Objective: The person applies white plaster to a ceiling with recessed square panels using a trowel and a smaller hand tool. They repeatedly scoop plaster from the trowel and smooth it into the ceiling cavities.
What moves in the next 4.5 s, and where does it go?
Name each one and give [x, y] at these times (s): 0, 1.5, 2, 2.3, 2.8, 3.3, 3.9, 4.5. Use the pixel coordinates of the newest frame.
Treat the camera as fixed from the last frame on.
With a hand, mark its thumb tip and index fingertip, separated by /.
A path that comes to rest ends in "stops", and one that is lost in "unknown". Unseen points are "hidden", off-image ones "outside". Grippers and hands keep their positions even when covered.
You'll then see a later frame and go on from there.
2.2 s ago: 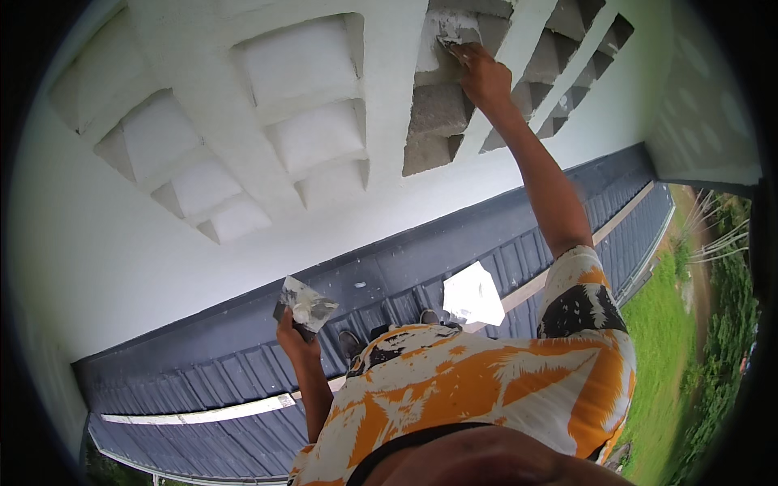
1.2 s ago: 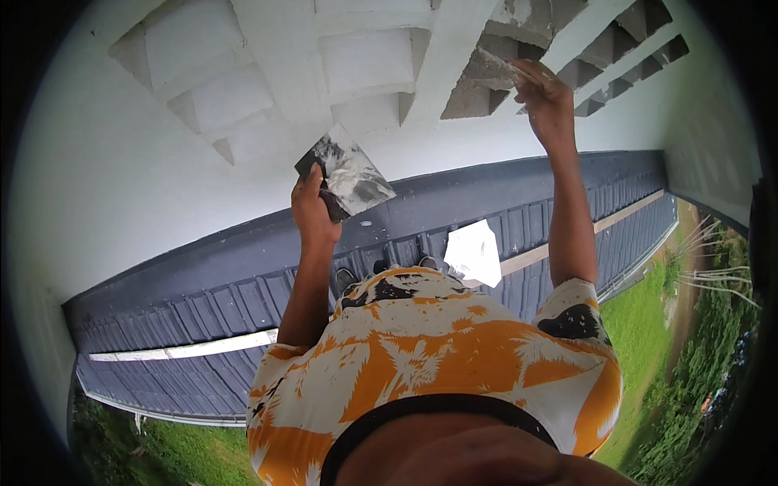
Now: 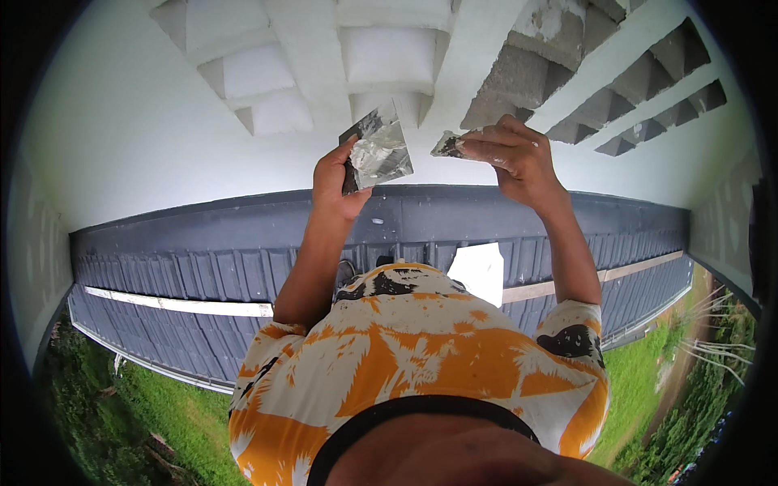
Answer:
wide metal trowel plate with plaster: [377, 148] [388, 141] [388, 160] [347, 189] [336, 208] [328, 205] stops
small metal putty scraper: [450, 145] [438, 154] [566, 12] [557, 24] [551, 46] [569, 43] [543, 18] [573, 10]
left hand: [352, 137]/[366, 135] [365, 127]/[372, 122] [361, 147]/[369, 139] [326, 178]/[334, 171] [313, 200]/[321, 194] [305, 199]/[314, 194] [303, 206]/[313, 201] [305, 205]/[314, 198]
right hand: [486, 157]/[459, 146] [478, 167]/[450, 154] [574, 35]/[570, 14] [572, 44]/[563, 22] [559, 67]/[556, 47] [560, 61]/[563, 50] [556, 41]/[546, 22] [578, 31]/[574, 13]

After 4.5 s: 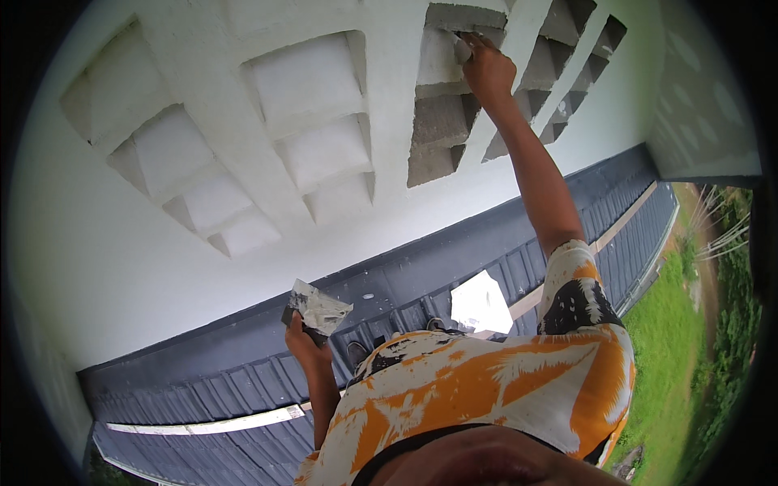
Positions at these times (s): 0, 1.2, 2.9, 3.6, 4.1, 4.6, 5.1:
wide metal trowel plate with plaster: [317, 310] [310, 305] [309, 298] [313, 304] [317, 309] [323, 297] [336, 282]
small metal putty scraper: [459, 35] [462, 42] [449, 40] [450, 90] [438, 86] [428, 78] [459, 31]
right hand: [471, 53]/[462, 37] [478, 65]/[468, 46] [464, 64]/[450, 44] [466, 105]/[454, 85] [451, 105]/[439, 83] [443, 101]/[428, 79] [469, 48]/[460, 29]

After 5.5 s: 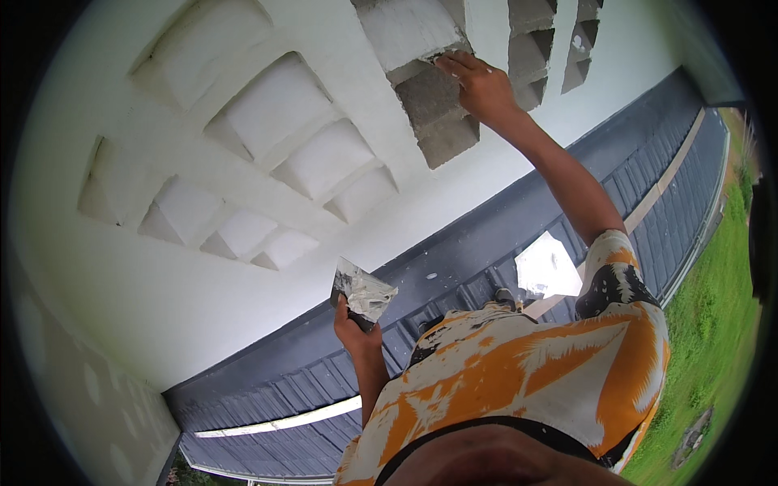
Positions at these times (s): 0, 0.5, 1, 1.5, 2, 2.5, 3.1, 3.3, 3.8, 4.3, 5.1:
wide metal trowel plate with plaster: [362, 293] [362, 286] [378, 227] [356, 232] [337, 233] [345, 226] [363, 249] [385, 250] [371, 251] [366, 285] [360, 295]
small metal putty scraper: [433, 58] [448, 69] [400, 214] [388, 212] [405, 211] [426, 204] [408, 213] [421, 198] [436, 27] [451, 21] [448, 29]
left hand: [341, 294]/[347, 283] [339, 288]/[345, 276] [345, 235]/[354, 221] [329, 238]/[331, 226] [310, 240]/[315, 228] [317, 239]/[321, 225] [355, 275]/[366, 262] [378, 277]/[373, 252] [351, 264]/[351, 250] [346, 292]/[350, 283] [340, 304]/[343, 294]
right hand: [458, 68]/[434, 51] [466, 82]/[452, 68] [431, 217]/[407, 212] [436, 211]/[399, 211] [442, 213]/[415, 212] [446, 196]/[432, 195] [433, 211]/[420, 207] [441, 193]/[428, 190] [461, 34]/[448, 22] [476, 40]/[461, 25] [471, 38]/[457, 28]

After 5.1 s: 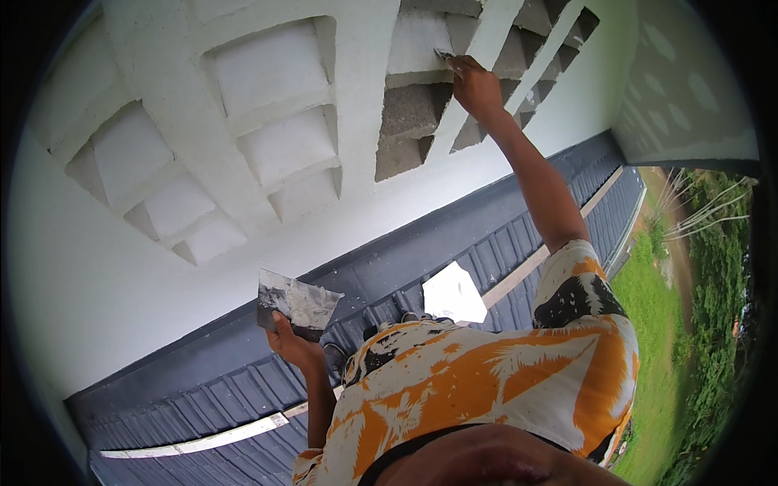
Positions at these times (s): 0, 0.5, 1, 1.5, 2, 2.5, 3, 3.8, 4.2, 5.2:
wide metal trowel plate with plaster: [295, 305] [297, 303] [315, 280] [353, 230] [308, 239] [304, 286] [300, 296] [306, 287] [293, 268] [356, 210]
small metal putty scraper: [444, 56] [443, 44] [445, 25] [392, 180] [437, 43] [445, 65] [447, 34] [435, 158] [407, 266] [459, 204]
left hand: [274, 313]/[275, 303] [275, 314]/[274, 303] [290, 288]/[294, 274] [325, 233]/[339, 223] [280, 240]/[291, 221] [279, 287]/[288, 270] [277, 300]/[284, 285] [284, 288]/[292, 273] [276, 271]/[282, 250] [332, 199]/[326, 190]
right hand: [461, 70]/[452, 57] [460, 60]/[449, 49] [456, 39]/[446, 25] [422, 190]/[407, 174] [450, 66]/[439, 48] [461, 83]/[452, 68] [446, 60]/[444, 51] [444, 169]/[439, 162] [419, 261]/[413, 262] [472, 216]/[469, 204]

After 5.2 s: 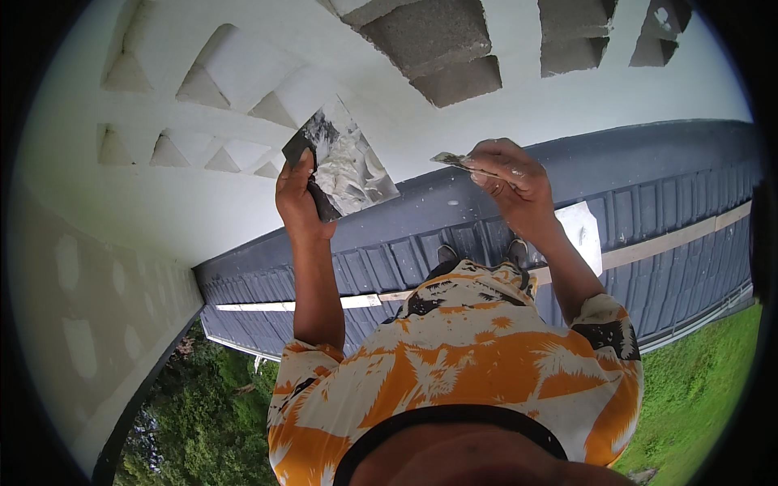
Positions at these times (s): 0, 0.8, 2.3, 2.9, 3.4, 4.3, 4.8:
wide metal trowel plate with plaster: [340, 160] [318, 219] [295, 211] [297, 219] [318, 186] [290, 194] [281, 197]
small metal putty scraper: [455, 160] outside outside [381, 35] [365, 173] [332, 180] [357, 160]
left hand: [304, 158]/[312, 145] [292, 215]/[296, 203] [264, 208]/[272, 194] [267, 219]/[274, 203] [280, 180]/[287, 167] [261, 197]/[267, 186] [258, 212]/[259, 199]
right hand: [477, 177]/[468, 161] outside [362, 4]/outside [401, 62]/[390, 45] [410, 184]/[381, 180] [371, 184]/[346, 189] [385, 170]/[367, 158]

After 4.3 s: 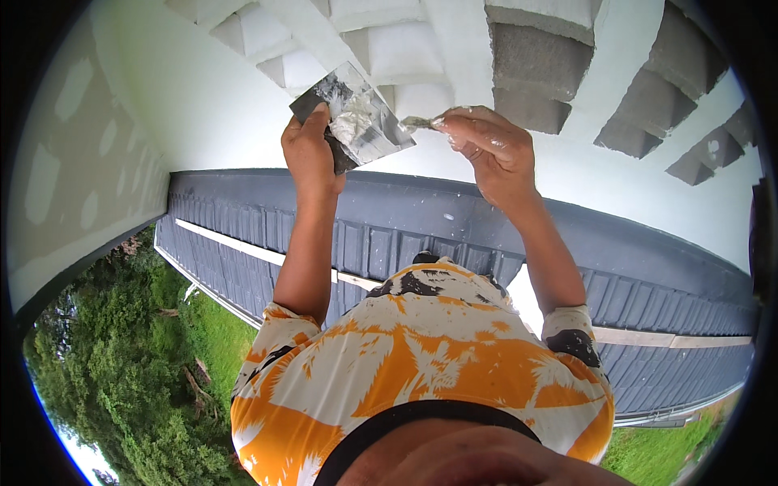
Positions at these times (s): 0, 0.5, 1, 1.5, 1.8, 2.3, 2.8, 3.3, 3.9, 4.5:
wide metal trowel plate with plaster: [353, 119] [345, 116] [362, 122] [281, 183] [278, 233] [266, 268] [267, 274] [268, 269] stops
small metal putty scraper: [418, 123] [441, 120] [412, 119] [476, 8] outside outside outside outside outside outside
left hand: [323, 106]/[333, 100] [315, 118]/[320, 107] [326, 113]/[330, 109] [260, 181]/[264, 177] [263, 229]/[267, 225] [252, 266]/[257, 265] [251, 270]/[257, 267] [255, 268]/[260, 266] [256, 261]/[262, 259] [253, 263]/[258, 259]
right hand: [448, 146]/[430, 136] [461, 142]/[452, 123] [447, 147]/[429, 134] [496, 25]/[480, 18] outside outside outside outside outside outside

